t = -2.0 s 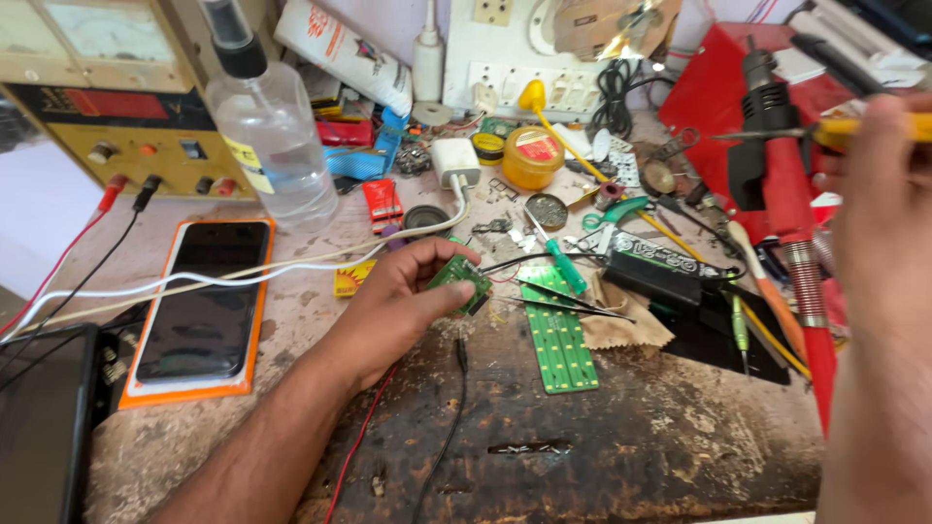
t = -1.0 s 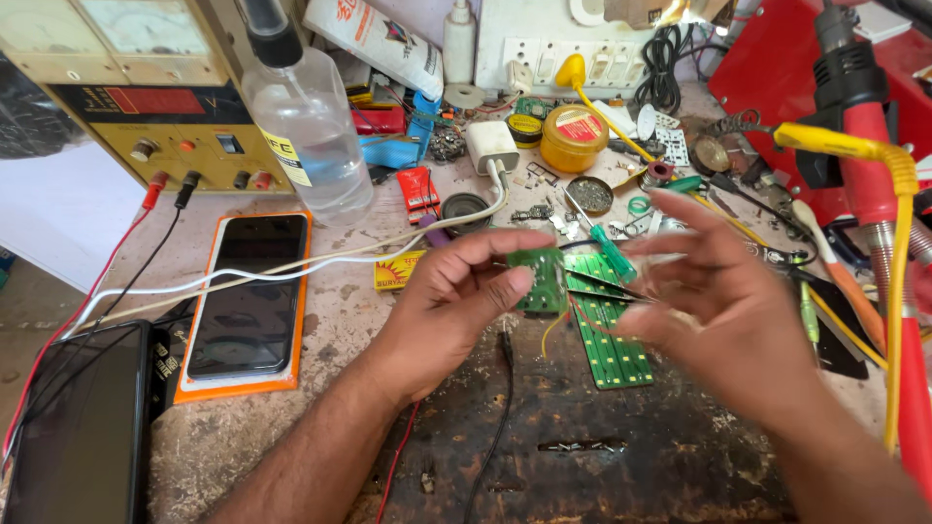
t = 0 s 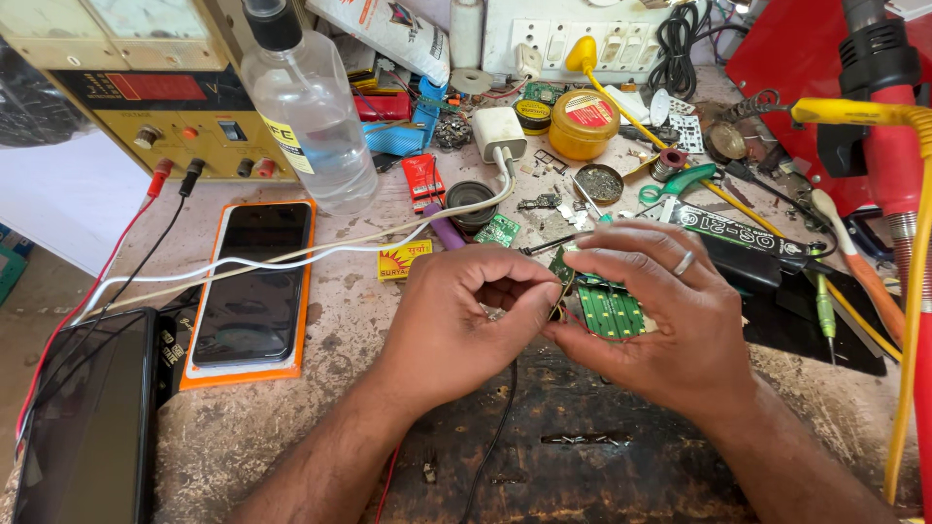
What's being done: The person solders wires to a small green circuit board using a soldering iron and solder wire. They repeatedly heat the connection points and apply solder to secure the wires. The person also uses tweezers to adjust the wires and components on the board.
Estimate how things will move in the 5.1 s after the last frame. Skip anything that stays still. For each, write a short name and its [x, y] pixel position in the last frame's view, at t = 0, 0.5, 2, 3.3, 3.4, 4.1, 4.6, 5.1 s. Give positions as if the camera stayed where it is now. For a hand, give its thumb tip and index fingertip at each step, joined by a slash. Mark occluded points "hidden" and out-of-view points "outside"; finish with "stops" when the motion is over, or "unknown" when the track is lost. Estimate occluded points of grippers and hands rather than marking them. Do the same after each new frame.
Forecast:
small green circuit board with wires: [565, 274] [571, 294] [509, 258] [508, 269] [509, 271] [510, 282] [509, 290] [508, 291]
black metal tweezers: [600, 284] hidden [596, 268] [605, 273] [604, 273] [597, 284] [603, 296] [609, 306]
left hand: [549, 292]/[549, 291] [554, 303]/[548, 301] [550, 298]/[530, 213] [541, 305]/[535, 228] [540, 308]/[536, 230] [552, 311]/[542, 247] [554, 317]/[548, 275] [557, 322]/[549, 279]
right hand: [560, 322]/[578, 256] [566, 325]/[580, 254] [598, 291]/[598, 262] [583, 283]/[571, 253] [582, 283]/[571, 255] [566, 293]/[561, 266] [566, 296]/[566, 270] [569, 297]/[567, 278]

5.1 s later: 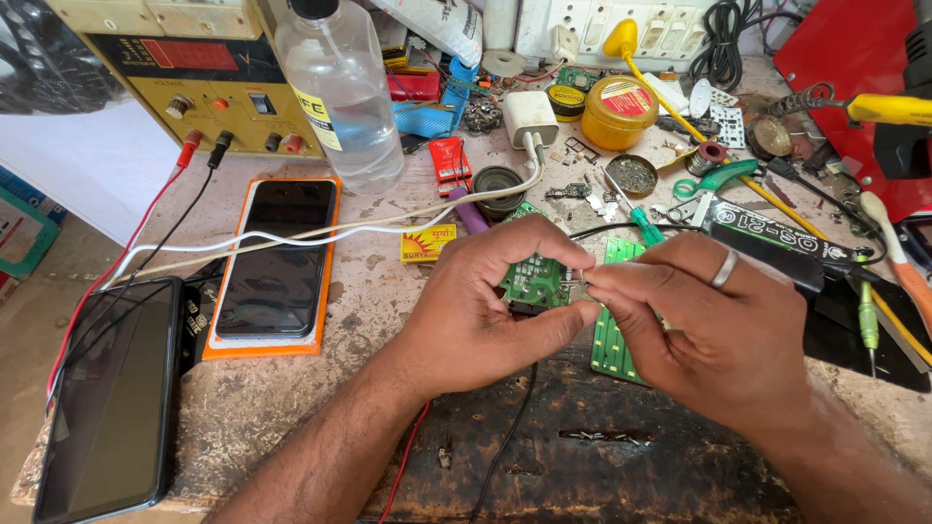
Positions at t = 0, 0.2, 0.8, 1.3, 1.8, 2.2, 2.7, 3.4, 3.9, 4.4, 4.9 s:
small green circuit board with wires: [536, 281] [536, 281] [525, 242] [566, 272] [566, 284] [572, 290] [573, 279] [491, 193] [520, 233] [564, 304] [551, 308]
yellow soldering iron: [874, 108] [874, 108] [874, 108] [874, 108] [874, 108] [874, 108] [874, 108] [874, 108] [873, 102] [851, 147] [809, 150]
black metal tweezers: [648, 303] [653, 308] [682, 276] [703, 291] [705, 312] [711, 314] [702, 302] [584, 293] [624, 296] stops
left hand: [585, 316]/[580, 271] [588, 318]/[585, 272] [574, 296]/[555, 209] [581, 332]/[604, 225] [585, 339]/[604, 260] [582, 347]/[604, 269] [597, 354]/[603, 245] [505, 223]/[500, 147] [544, 278]/[528, 203] [571, 356]/[584, 282] [562, 357]/[568, 282]
right hand: [600, 291]/[600, 271] [603, 289]/[605, 270] [617, 256]/[628, 215] [613, 294]/[625, 245] [605, 315]/[613, 272] [611, 319]/[614, 290] [614, 299]/[610, 274] [581, 302]/[560, 255] [836, 100]/[856, 103] [841, 122]/[849, 137] [793, 132]/[797, 153]

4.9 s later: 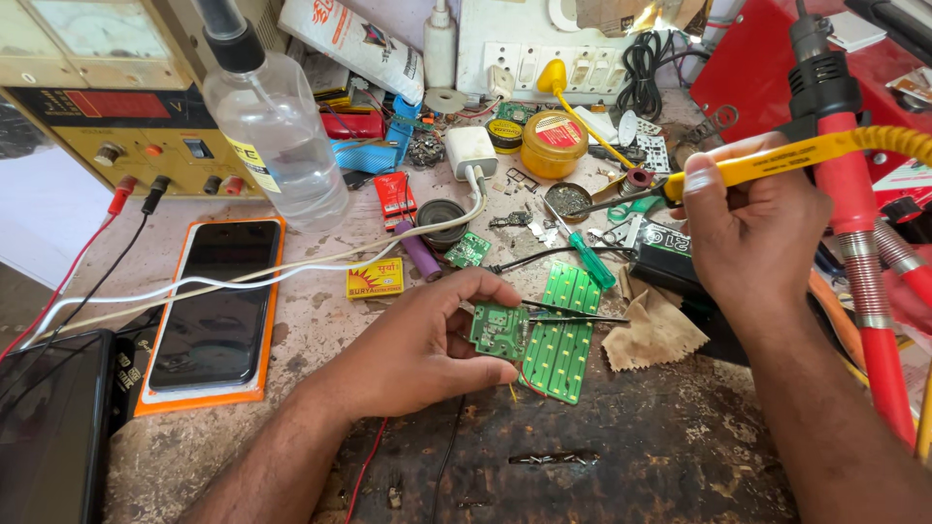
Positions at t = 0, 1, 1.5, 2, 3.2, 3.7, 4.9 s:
small green circuit board with wires: [498, 332] [485, 302] [481, 292] [439, 241] [468, 252] stops
yellow soldering iron: [706, 176] [702, 178] [704, 179] [733, 194] [725, 227] stops
left hand: [510, 380]/[514, 306] [494, 350]/[506, 271] [496, 336]/[502, 261] [468, 277]/[442, 210] [489, 296]/[474, 216] stops
right hand: [700, 158]/[707, 176] [682, 159]/[687, 170] [695, 156]/[701, 169] [781, 162]/[753, 189] [804, 215]/[762, 226] [808, 224]/[757, 227] [809, 222]/[759, 226]

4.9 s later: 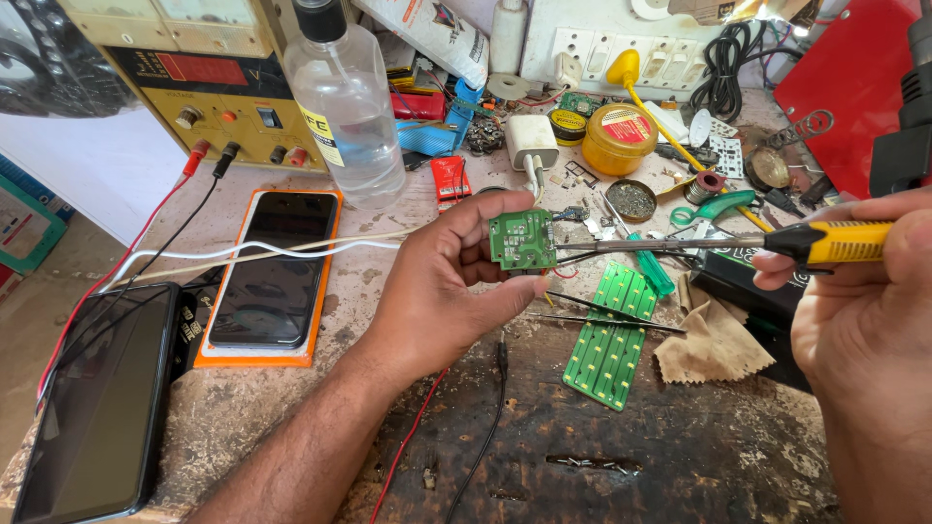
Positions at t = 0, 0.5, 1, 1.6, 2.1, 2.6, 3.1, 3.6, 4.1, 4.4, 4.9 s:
small green circuit board with wires: [523, 240] [522, 242] [519, 244] [522, 244] [527, 261] [517, 268] [510, 271] [510, 272] [506, 262] [519, 268] [534, 257]
yellow soldering iron: [821, 242] [811, 230] [802, 247] [811, 243] [793, 248] [780, 255] [786, 253] [783, 253] outside outside outside
left hand: [541, 287]/[531, 203] [540, 287]/[530, 204] [539, 288]/[526, 209] [542, 290]/[531, 212] [517, 255]/[512, 220] [521, 252]/[532, 232] [521, 255]/[525, 236] [522, 256]/[525, 236] [518, 249]/[521, 224] [555, 317]/[547, 229] [561, 306]/[548, 200]
right hand: [915, 246]/[849, 245] [892, 221]/[843, 235] [877, 242]/[833, 250] [900, 247]/[827, 256] [869, 246]/[837, 250] [854, 247]/[820, 253] [869, 250]/[820, 255] [869, 259]/[822, 260] outside/[913, 191] outside outside

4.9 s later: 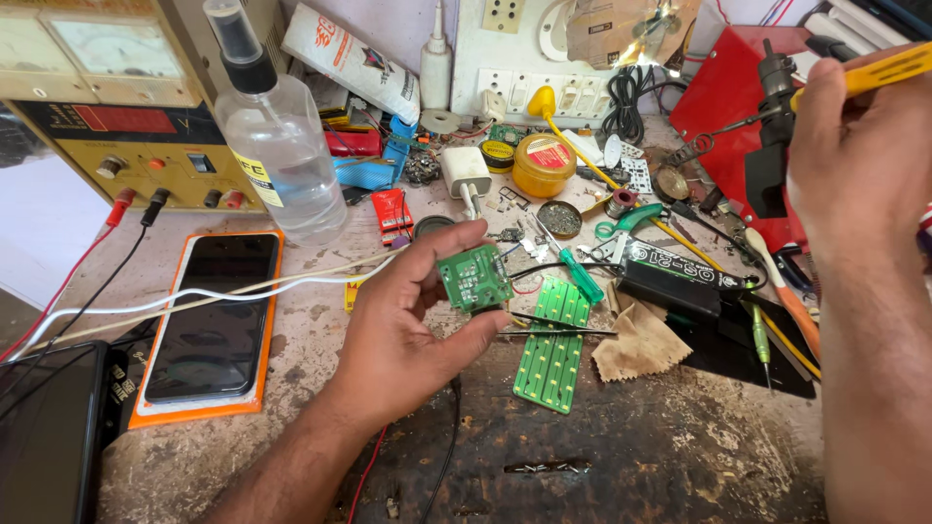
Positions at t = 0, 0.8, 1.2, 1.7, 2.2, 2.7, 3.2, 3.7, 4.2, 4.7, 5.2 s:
small green circuit board with wires: [475, 278] [487, 291] [503, 299] [503, 308] [517, 316] [516, 310] [525, 318] [512, 285] [534, 310] [534, 306] [527, 299]
yellow soldering iron: [810, 98] [726, 148] stops
left hand: [505, 321]/[482, 226] [511, 341]/[495, 245] [522, 351]/[510, 253] [516, 351]/[509, 259] [531, 368]/[522, 271] [528, 358]/[517, 257] [531, 360]/[515, 269] [470, 286]/[514, 238] [491, 301]/[548, 296] [478, 287]/[545, 306] [481, 298]/[519, 285]
right hand: [829, 89]/[810, 100] [541, 328]/[535, 290] [556, 330]/[548, 304] [556, 312]/[558, 290] [603, 282]/[580, 254] [566, 324]/[558, 296] [562, 316]/[578, 270] [575, 305]/[579, 252] [577, 301]/[586, 270] [594, 288]/[594, 267] [589, 316]/[598, 294]

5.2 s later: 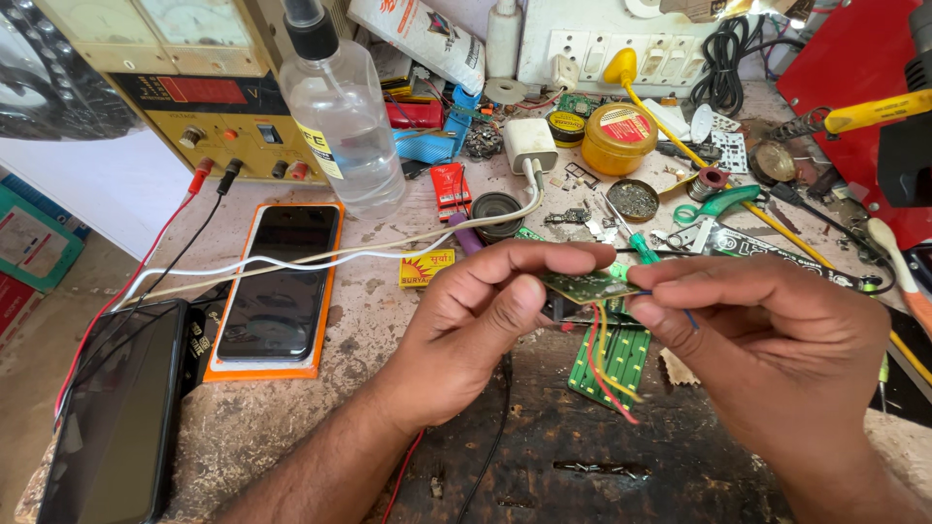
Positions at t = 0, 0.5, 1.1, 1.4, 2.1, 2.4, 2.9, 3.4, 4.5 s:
small green circuit board with wires: [588, 288] [591, 284] [588, 299] [590, 299] [574, 249] [581, 239] [581, 263] [558, 293] [526, 264]
yellow soldering iron: [850, 118] [850, 118] [850, 118] [850, 118] [850, 118] [850, 118] [850, 118] [850, 118] [796, 201]
left hand: [536, 285]/[581, 272] [564, 321]/[578, 263] [580, 357]/[597, 295] [579, 354]/[590, 304] [553, 273]/[561, 222] [583, 264]/[582, 218] [566, 277]/[596, 210] [517, 299]/[589, 238] [497, 263]/[551, 223]
right hand: [659, 311]/[672, 289] [647, 291]/[661, 269] [638, 304]/[651, 285] [626, 303]/[664, 306] [599, 294]/[608, 263] [609, 283]/[619, 255] [614, 325]/[619, 287] [783, 172]/[921, 135] [814, 170]/[846, 176]

